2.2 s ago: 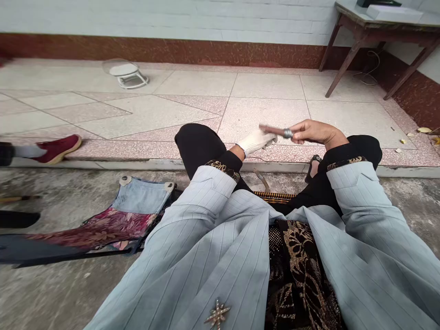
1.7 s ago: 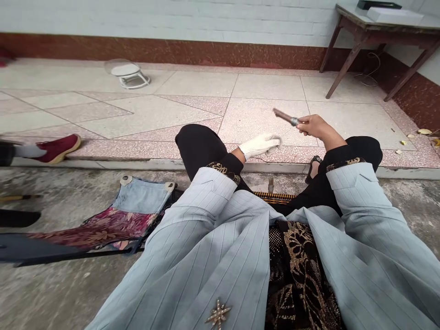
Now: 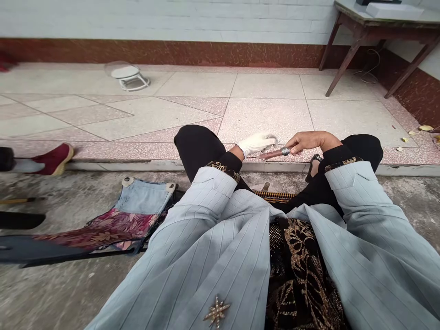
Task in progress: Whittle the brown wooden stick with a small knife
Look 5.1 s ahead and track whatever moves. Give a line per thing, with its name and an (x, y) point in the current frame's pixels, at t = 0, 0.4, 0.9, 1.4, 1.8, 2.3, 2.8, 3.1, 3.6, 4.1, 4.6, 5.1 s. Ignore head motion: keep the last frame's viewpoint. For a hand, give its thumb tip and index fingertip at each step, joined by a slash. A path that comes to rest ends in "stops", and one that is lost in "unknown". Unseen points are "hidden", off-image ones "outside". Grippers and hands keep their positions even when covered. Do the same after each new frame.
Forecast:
brown wooden stick with metal band: (290, 149) (287, 135) (301, 137) (298, 128) (297, 130) (289, 151) (299, 129) (301, 143) (299, 124) (302, 133) (292, 149) (303, 124)
small curved piece of wood: (265, 187) (262, 186) (256, 186) (275, 188) (271, 188) (266, 188) (265, 189) (265, 189) (272, 190) (275, 185) (251, 183) (255, 184)
left hand: (276, 143)/(276, 146) (278, 141)/(279, 146) (281, 152)/(281, 157) (281, 148)/(280, 152) (282, 152)/(281, 156) (279, 147)/(278, 150) (283, 151)/(281, 156) (278, 154)/(277, 157) (282, 144)/(282, 149) (283, 153)/(282, 158) (279, 146)/(279, 149) (284, 154)/(282, 158)
right hand: (291, 156)/(287, 157) (281, 137)/(288, 142) (289, 139)/(293, 139) (290, 122)/(291, 131) (287, 128)/(290, 135) (285, 156)/(288, 157) (289, 128)/(292, 131) (290, 148)/(294, 149) (293, 115)/(292, 126) (290, 132)/(294, 135) (289, 155)/(293, 157) (292, 122)/(297, 128)

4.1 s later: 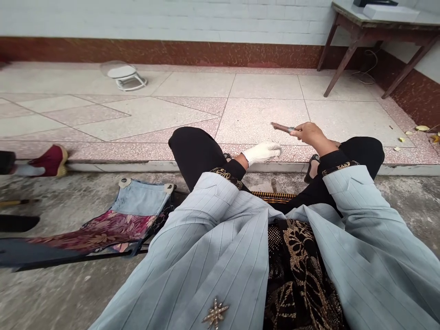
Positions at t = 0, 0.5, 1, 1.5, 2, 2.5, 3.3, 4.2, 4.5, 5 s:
brown wooden stick with metal band: (300, 134) (290, 150) (301, 125) (296, 152) (300, 123) (294, 153) (300, 136) (301, 124) (302, 139) (290, 145)
small curved piece of wood: (274, 185) (250, 184) (254, 184) (257, 185) (260, 185) (263, 189) (261, 186) (267, 187) (265, 185) (262, 184)
left hand: (282, 153)/(281, 158) (278, 146)/(278, 150) (283, 154)/(281, 158) (277, 145)/(277, 149) (280, 147)/(279, 152) (275, 144)/(275, 148) (282, 156)/(281, 160) (284, 151)/(283, 157) (285, 158)/(284, 163) (274, 141)/(273, 145)
right hand: (288, 133)/(293, 136) (288, 156)/(292, 158) (291, 122)/(296, 129) (289, 157)/(293, 157) (293, 116)/(294, 124) (289, 159)/(294, 160) (290, 137)/(294, 137) (294, 113)/(293, 123) (290, 140)/(294, 139) (285, 151)/(288, 155)

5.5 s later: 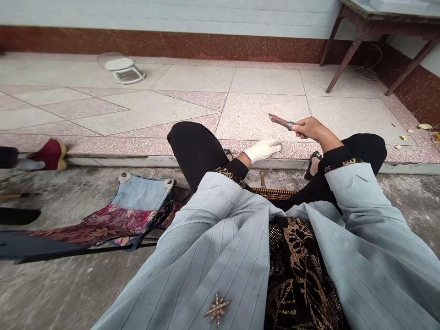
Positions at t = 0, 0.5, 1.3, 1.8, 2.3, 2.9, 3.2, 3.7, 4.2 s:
brown wooden stick with metal band: (297, 128) (293, 160) (301, 138) (303, 119) (305, 137) (303, 118) (301, 126) (294, 143) (304, 120)
small curved piece of wood: (263, 181) (266, 181) (257, 178) (265, 181) (273, 183) (264, 186) (266, 186) (269, 186) (273, 187)
right hand: (288, 129)/(292, 134) (289, 164)/(296, 164) (290, 141)/(294, 141) (297, 113)/(298, 122) (292, 140)/(298, 140) (297, 110)/(298, 120) (291, 127)/(295, 130) (289, 150)/(293, 152) (294, 114)/(298, 122)

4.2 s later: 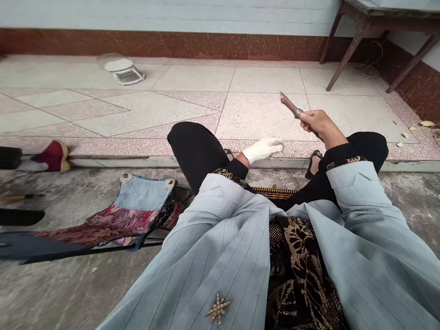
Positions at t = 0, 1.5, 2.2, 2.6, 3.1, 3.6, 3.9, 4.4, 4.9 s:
brown wooden stick with metal band: (304, 119) (297, 155) (301, 133) (295, 155) (301, 130) (300, 136) (297, 131) (293, 157) (299, 130)
small curved piece of wood: (274, 186) hidden hidden hidden (259, 179) (264, 186) (252, 179) (256, 184) (258, 182)
left hand: (283, 148)/(283, 153) (278, 146)/(278, 148) (283, 150)/(282, 154) (278, 145)/(278, 147) (285, 153)/(285, 158) (279, 150)/(279, 154) (280, 154)/(281, 159) (276, 156)/(276, 160) (279, 150)/(279, 155)
right hand: (294, 113)/(298, 121) (292, 162)/(299, 161) (289, 136)/(294, 135) (291, 160)/(296, 160) (289, 130)/(294, 133) (293, 138)/(294, 143) (290, 126)/(293, 132) (287, 163)/(291, 163) (295, 124)/(293, 129)

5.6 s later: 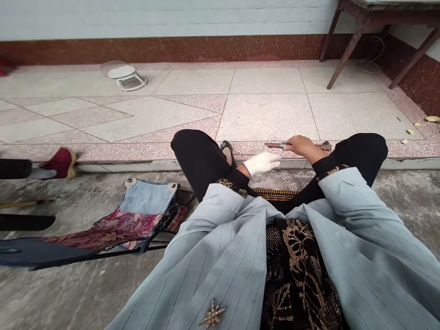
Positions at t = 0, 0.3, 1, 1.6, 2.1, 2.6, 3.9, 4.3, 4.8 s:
brown wooden stick with metal band: (294, 147) (288, 163) (289, 139) (286, 118) (286, 91) (282, 127) (282, 132) (280, 91) (290, 105)
small curved piece of wood: (261, 181) (262, 180) (268, 180) (259, 184) (265, 167) (253, 148) (254, 151) (258, 135) hidden
left hand: (279, 164)/(277, 168) (271, 153)/(272, 155) (277, 156)/(277, 161) (268, 124)/(268, 130) (270, 122)/(272, 126) (266, 116)/(266, 119) (266, 129)/(264, 134) (268, 110)/(270, 119) (273, 121)/(273, 125)
right hand: (283, 149)/(288, 149) (286, 168)/(287, 169) (281, 141)/(285, 144) (279, 115)/(283, 120) (275, 85)/(282, 93) (281, 130)/(283, 134) (277, 136)/(278, 138) (275, 86)/(277, 95) (280, 106)/(282, 109)

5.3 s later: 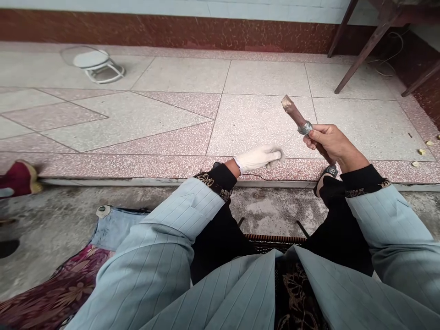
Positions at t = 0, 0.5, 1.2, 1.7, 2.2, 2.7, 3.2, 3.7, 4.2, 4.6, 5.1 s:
brown wooden stick with metal band: (311, 135) (302, 151) (297, 136) (299, 156) (303, 142) (305, 146) (300, 165) (305, 144) (299, 164) (296, 156) (302, 147)
small curved piece of wood: hidden hidden (254, 200) (248, 199) (254, 202) (274, 187) (258, 200) (257, 196) (256, 192) hidden hidden
left hand: (284, 155)/(284, 163) (282, 166)/(278, 170) (282, 157)/(281, 165) (278, 170)/(273, 175) (280, 156)/(278, 163) (284, 175)/(280, 179) (282, 164)/(281, 168) (282, 175)/(281, 177) (279, 159)/(279, 163) (280, 156)/(276, 163) (284, 168)/(285, 171)
right hand: (304, 132)/(303, 140) (291, 155)/(293, 155) (288, 129)/(290, 138) (286, 160)/(290, 160) (298, 138)/(296, 146) (296, 147)/(298, 150) (298, 173)/(290, 172) (297, 146)/(298, 147) (298, 173)/(290, 172) (293, 159)/(294, 162) (295, 149)/(294, 150)

